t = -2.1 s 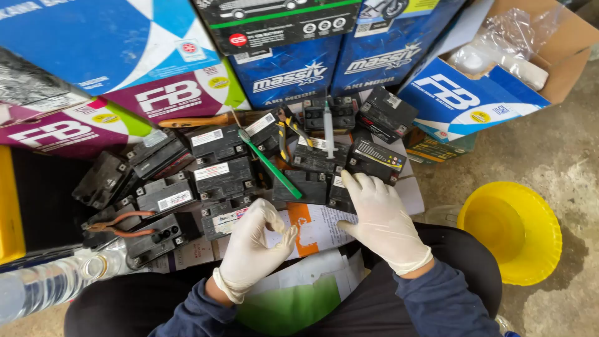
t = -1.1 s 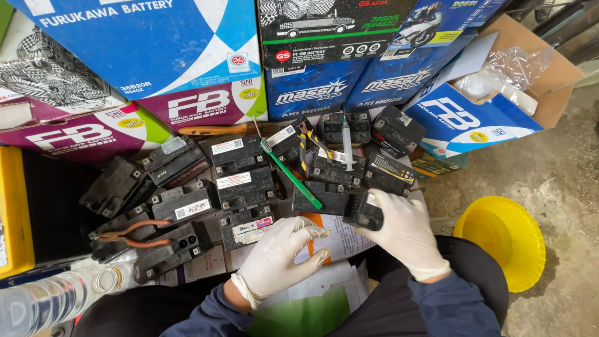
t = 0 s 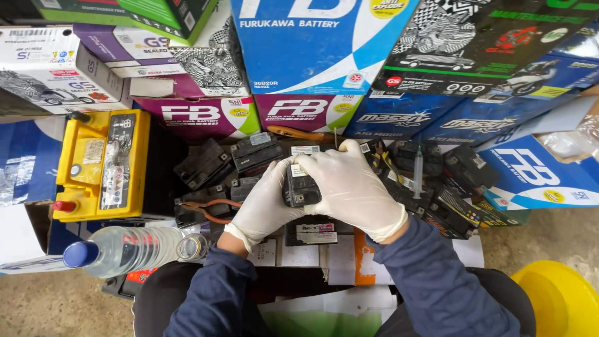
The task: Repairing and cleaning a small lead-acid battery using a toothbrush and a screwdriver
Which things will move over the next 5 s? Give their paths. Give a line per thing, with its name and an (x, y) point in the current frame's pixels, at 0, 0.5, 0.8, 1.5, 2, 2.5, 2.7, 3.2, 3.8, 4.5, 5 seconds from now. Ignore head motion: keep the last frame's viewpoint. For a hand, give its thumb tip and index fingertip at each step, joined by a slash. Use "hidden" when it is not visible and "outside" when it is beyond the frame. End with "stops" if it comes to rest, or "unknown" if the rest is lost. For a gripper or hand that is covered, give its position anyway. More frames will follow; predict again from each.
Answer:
small black battery with cream label: (303, 184) (308, 184) (312, 185) (315, 186) (319, 184) (316, 182) (316, 182) (314, 184) (315, 182) (316, 180) (320, 179)
green toothbrush: (359, 188) (359, 188) (359, 188) (352, 180) (376, 160) (340, 180) (325, 198) (343, 194) (331, 210) (316, 226) (322, 213)
left hand: (322, 214)/(305, 154) (309, 212)/(296, 163) (310, 212)/(295, 161) (316, 211)/(300, 165) (312, 193)/(296, 152) (295, 175)/(302, 158) (295, 175)/(300, 156) (295, 175)/(300, 159) stops
right hand: (303, 214)/(303, 170) (306, 217)/(312, 141) (375, 191)/(381, 180) (358, 199)/(359, 185) (391, 179)/(385, 154) (354, 211)/(348, 182) (338, 229)/(334, 201) (351, 223)/(351, 197) (341, 240)/(341, 215) (333, 251)/(323, 230) (341, 233)/(333, 215)

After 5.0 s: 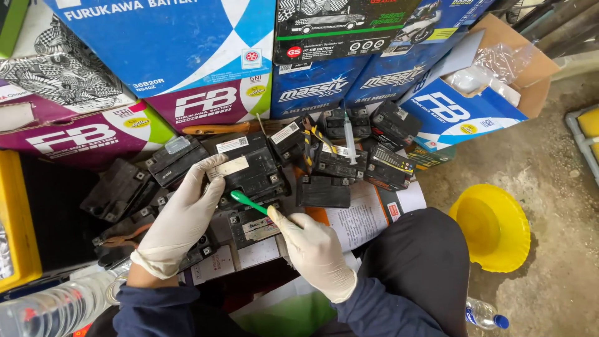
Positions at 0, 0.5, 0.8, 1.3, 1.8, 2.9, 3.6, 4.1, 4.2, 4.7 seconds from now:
green toothbrush: (261, 209) (270, 189) (244, 192) (258, 174) (245, 196) (253, 197) (290, 174) (257, 182) (265, 176) (290, 191)
left hand: (220, 177)/(226, 161) (223, 179)/(226, 157) (242, 209)/(192, 143) (241, 208)/(194, 141) (239, 208)/(195, 144) (242, 209)/(200, 144) (227, 178)/(230, 158) stops
right hand: (286, 222)/(272, 208) (289, 214)/(281, 187) (266, 219)/(253, 194) (275, 201)/(269, 172) (267, 224)/(256, 196) (274, 224)/(264, 199) (307, 202)/(299, 174) (276, 211)/(265, 182) (286, 202)/(274, 174) (313, 219)/(301, 197)

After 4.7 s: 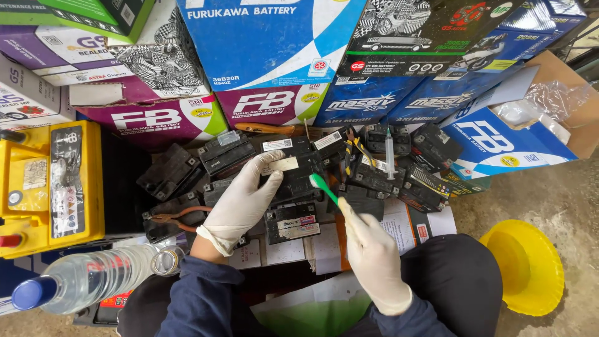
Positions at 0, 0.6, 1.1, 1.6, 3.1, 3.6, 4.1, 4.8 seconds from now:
green toothbrush: (332, 196) (325, 192) (305, 212) (295, 210) (303, 219) (317, 205) (305, 206) (336, 194)
right hand: (351, 226)/(343, 202) (340, 220)/(334, 197) (321, 232)/(314, 214) (309, 234)/(304, 212) (321, 229)/(311, 218) (342, 210)/(336, 203) (322, 209)/(319, 200) (356, 194)/(351, 187)

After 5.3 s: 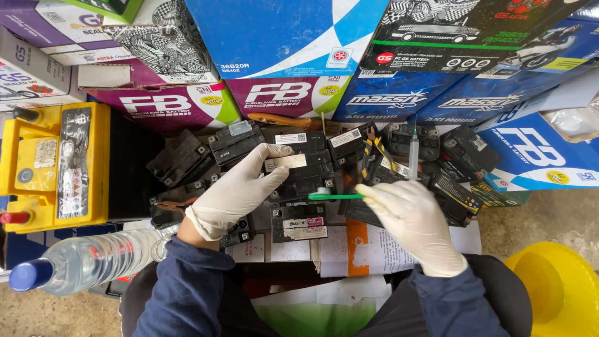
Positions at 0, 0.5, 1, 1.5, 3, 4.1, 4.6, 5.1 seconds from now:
green toothbrush: (343, 197) (346, 197) (337, 200) (323, 209) (332, 222) (389, 129) (428, 185) (481, 262)
left hand: (288, 169)/(291, 159) (288, 169)/(292, 157) (292, 168)/(294, 158) (288, 168)/(293, 157) (287, 166)/(295, 158) (295, 216)/(277, 138) (298, 202)/(282, 136) (300, 209)/(283, 138)
right hand: (367, 198)/(360, 190) (369, 201)/(359, 192) (361, 205)/(353, 195) (352, 236)/(339, 210) (353, 241)/(335, 216) (373, 152)/(355, 160) unknown

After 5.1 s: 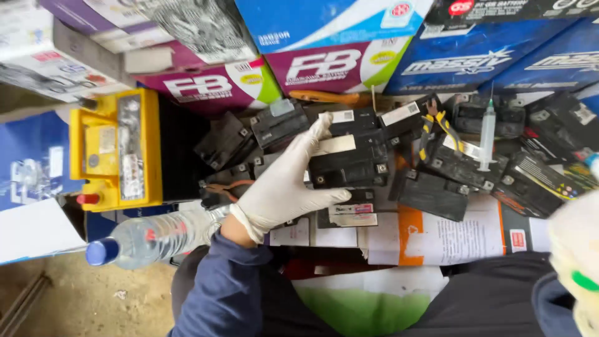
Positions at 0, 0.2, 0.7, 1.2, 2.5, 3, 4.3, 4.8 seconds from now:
green toothbrush: (584, 281) (525, 121) (369, 150) (359, 146) (335, 164) (347, 152) (337, 168) (370, 151)
left hand: (341, 195)/(324, 115) (334, 198)/(317, 114) (333, 193)/(324, 129) (333, 195)/(315, 108) (331, 190)/(305, 105) stops
right hand: (586, 231)/(586, 169) (507, 141)/(464, 105) (405, 171)/(380, 143) (389, 168)/(368, 147) (382, 179)/(347, 159) (386, 177)/(361, 150) (370, 194)/(354, 163) (393, 183)/(379, 153)

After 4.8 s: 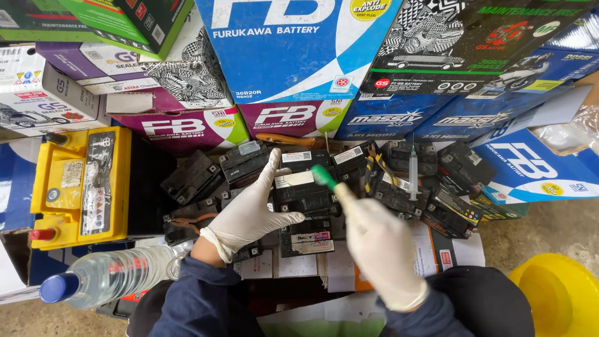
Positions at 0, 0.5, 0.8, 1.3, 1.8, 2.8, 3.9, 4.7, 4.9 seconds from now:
green toothbrush: (332, 185) (297, 209) (295, 209) (313, 183) (312, 201) (363, 177) (339, 190) (344, 184) (365, 170)
left hand: (301, 219)/(277, 149) (300, 218)/(279, 151) (301, 217)/(279, 149) (301, 219)/(278, 150) (301, 220)/(277, 150) (303, 223)/(282, 150) (315, 217)/(308, 159) (321, 216)/(320, 175) (318, 215)/(320, 185)
right hand: (352, 211)/(339, 187) (326, 228)/(310, 203) (323, 229)/(308, 204) (332, 212)/(315, 186) (337, 224)/(320, 202) (378, 204)/(369, 179) (365, 210)/(347, 188) (367, 200)/(354, 184) (382, 190)/(371, 168)

